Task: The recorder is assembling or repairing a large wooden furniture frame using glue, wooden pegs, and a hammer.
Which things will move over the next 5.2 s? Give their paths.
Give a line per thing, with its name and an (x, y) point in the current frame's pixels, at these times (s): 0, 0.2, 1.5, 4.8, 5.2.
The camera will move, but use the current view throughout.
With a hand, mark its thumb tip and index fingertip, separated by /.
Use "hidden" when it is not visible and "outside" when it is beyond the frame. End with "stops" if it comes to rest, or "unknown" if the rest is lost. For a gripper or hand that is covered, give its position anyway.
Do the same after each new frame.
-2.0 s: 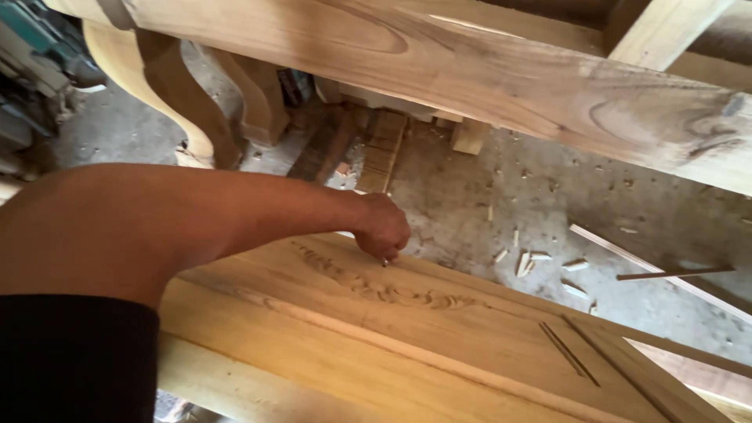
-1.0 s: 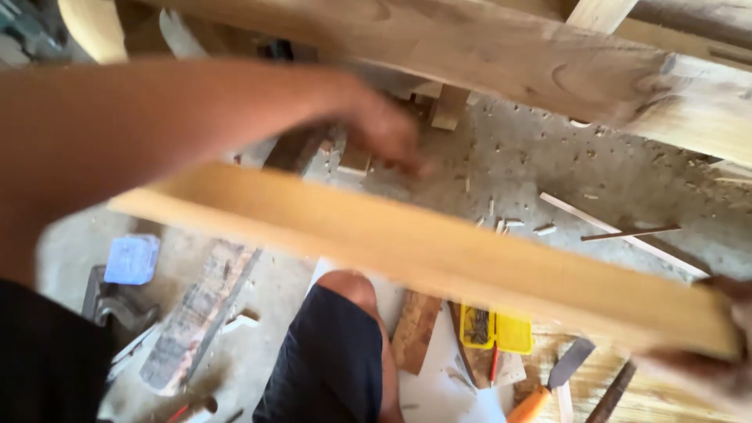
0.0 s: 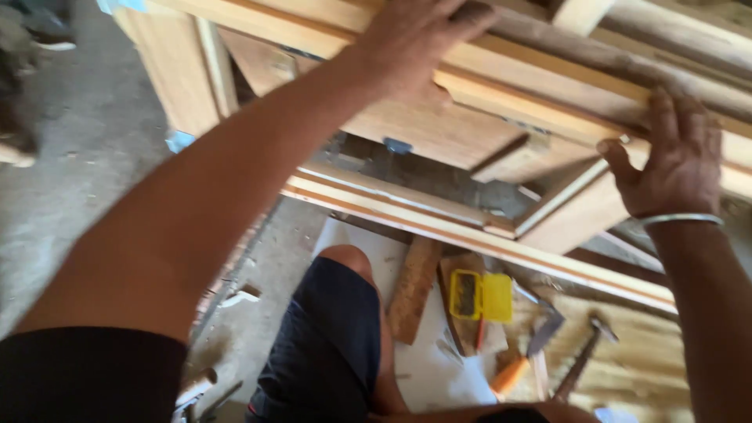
wooden furniture frame with hinged panel: (493, 159) (533, 166) stops
wooden-handled chisel: hidden hidden (521, 291) (404, 154) (409, 160)
ball-peen hammer: (582, 358) (582, 358) (582, 358) hidden (516, 207)
right hand: (600, 150)/(654, 99) (589, 226)/(615, 198) (526, 306)/(516, 284) unknown

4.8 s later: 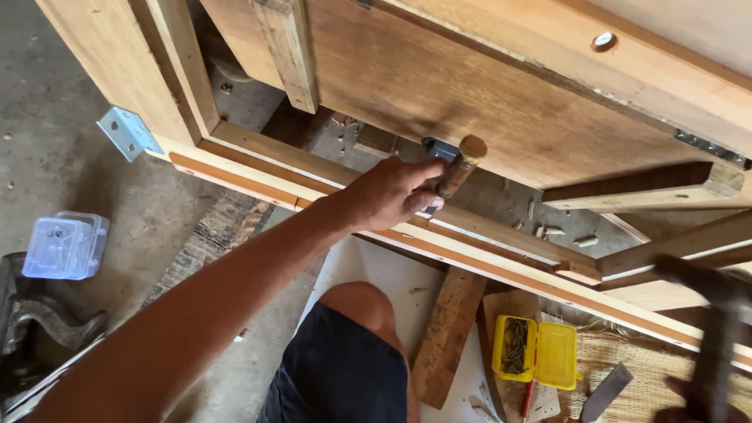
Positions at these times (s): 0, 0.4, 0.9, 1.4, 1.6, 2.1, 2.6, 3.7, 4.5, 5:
wooden-handled chisel: (456, 174) (464, 183) (452, 178) (452, 181) (451, 181) (450, 186) (446, 190) (431, 171) (440, 161) (440, 166)
ball-peen hammer: hidden (609, 257) (583, 215) (536, 212) (588, 199) (567, 202) (537, 210) (539, 269) (516, 246) (523, 248)
left hand: (440, 200)/(446, 184) (444, 208)/(450, 186) (437, 202)/(442, 183) (439, 203)/(445, 186) (436, 203)/(447, 175) (434, 205)/(446, 177) (431, 209)/(441, 185) (428, 199)/(426, 187) (429, 191)/(436, 174) (429, 190)/(443, 162)

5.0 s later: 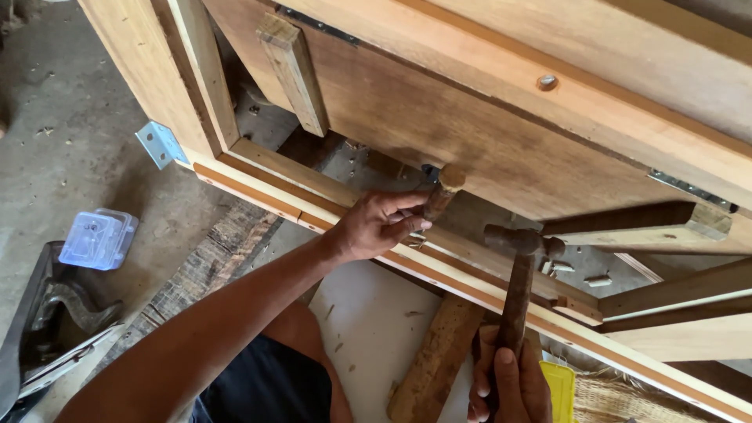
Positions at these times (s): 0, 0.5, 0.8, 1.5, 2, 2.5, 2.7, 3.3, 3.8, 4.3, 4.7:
wooden-handled chisel: (438, 200) (448, 209) (446, 208) (441, 208) (432, 209) (433, 210) (433, 214) (422, 217) (426, 206) (419, 199) (423, 208)
ball-peen hammer: (518, 294) (516, 295) (554, 261) (509, 240) (523, 287) (524, 284) (530, 277) (488, 235) (481, 240) (525, 282) (520, 267)
left hand: (425, 223)/(441, 197) (428, 231)/(442, 206) (426, 230)/(441, 209) (426, 233)/(430, 222) (421, 233)/(432, 208) (418, 232)/(430, 209) (416, 233)/(428, 210) (410, 232)/(415, 218) (411, 228)/(416, 221) stops
right hand: (510, 345)/(485, 338) (507, 351)/(484, 340) (539, 331)/(518, 315) (520, 312)/(519, 304) (506, 343)/(490, 354) (504, 340)/(488, 338) (509, 331)/(494, 323) (490, 301)/(496, 310) (482, 313)/(493, 319) (509, 346)/(499, 346) (509, 333)/(499, 331)

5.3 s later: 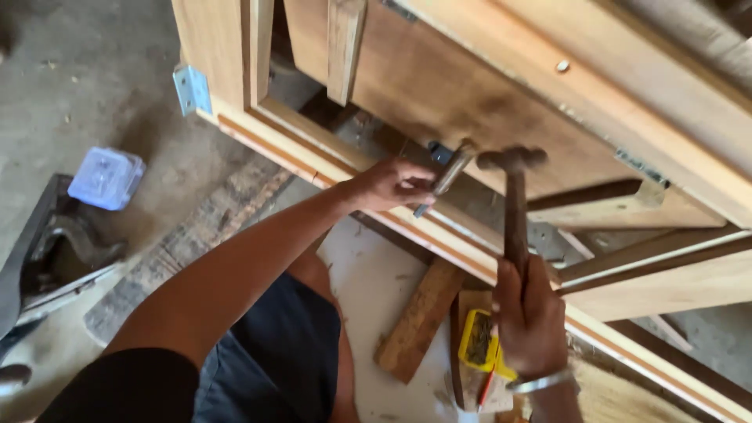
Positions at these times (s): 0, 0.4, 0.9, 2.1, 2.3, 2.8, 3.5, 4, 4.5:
wooden-handled chisel: (448, 176) (437, 174) (431, 180) (445, 181) (441, 185) (439, 175) (437, 173) (457, 167) (463, 147)
ball-peen hammer: (516, 211) (530, 220) (488, 197) (517, 195) (497, 208) (534, 213) (509, 229) (521, 265) (523, 284)
left hand: (432, 194)/(439, 182) (424, 189)/(430, 183) (422, 193)/(426, 182) (432, 195)/(439, 186) (429, 197)/(435, 186) (426, 190)/(433, 178) (428, 185)/(433, 172) (468, 187)/(471, 160) (489, 156)/(471, 161)
right hand: (504, 261)/(503, 271) (513, 274)/(504, 276) (491, 253)/(492, 250) (520, 253)/(514, 256) (498, 263)/(501, 268) (522, 269)/(512, 272) (502, 279)/(496, 286) (515, 315)/(504, 326) (510, 329)/(498, 331)

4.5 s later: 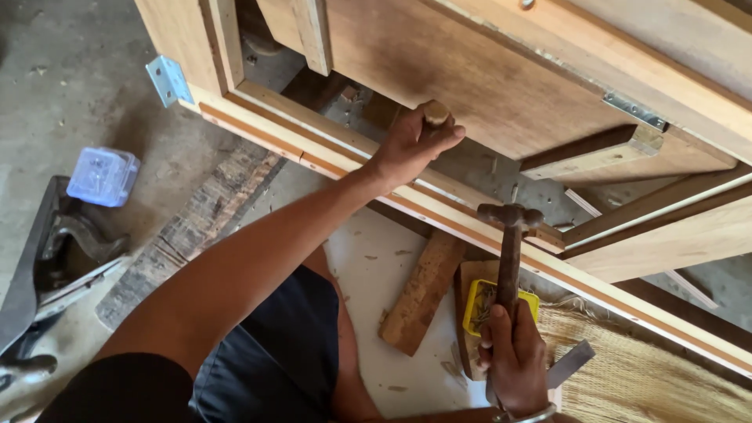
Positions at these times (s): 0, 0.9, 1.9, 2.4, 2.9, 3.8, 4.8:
wooden-handled chisel: (432, 123) (406, 131) hidden hidden hidden (378, 201) hidden
ball-peen hammer: (509, 261) (501, 260) (502, 262) (620, 401) outside hidden outside
left hand: (460, 130)/(444, 137) (438, 140)/(422, 151) (393, 220)/(413, 206) unknown
right hand: (498, 309)/(486, 311) (495, 309)/(485, 323) (494, 315)/(501, 296) outside outside unknown

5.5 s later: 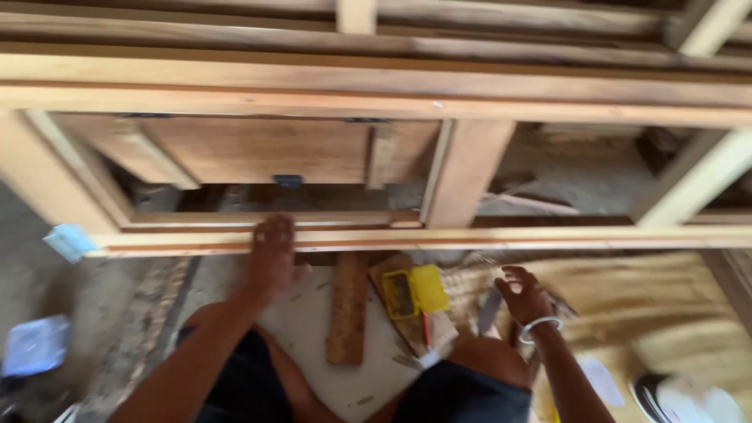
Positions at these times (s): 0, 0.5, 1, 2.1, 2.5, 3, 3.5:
wooden furniture frame with hinged panel: (441, 165) (414, 168) (388, 171) (420, 241) (424, 237) (422, 234) (422, 227)
left hand: (303, 262)/(285, 218) (284, 257)/(290, 219) (187, 75)/(181, 43) (279, 212)/(268, 215) (281, 210)/(265, 211) (282, 210)/(269, 205) (282, 205)/(267, 198)
right hand: (497, 282)/(505, 269) (435, 99)/(465, 49) (451, 168)/(485, 128) (441, 219)/(484, 177) (444, 218)/(488, 175) stops

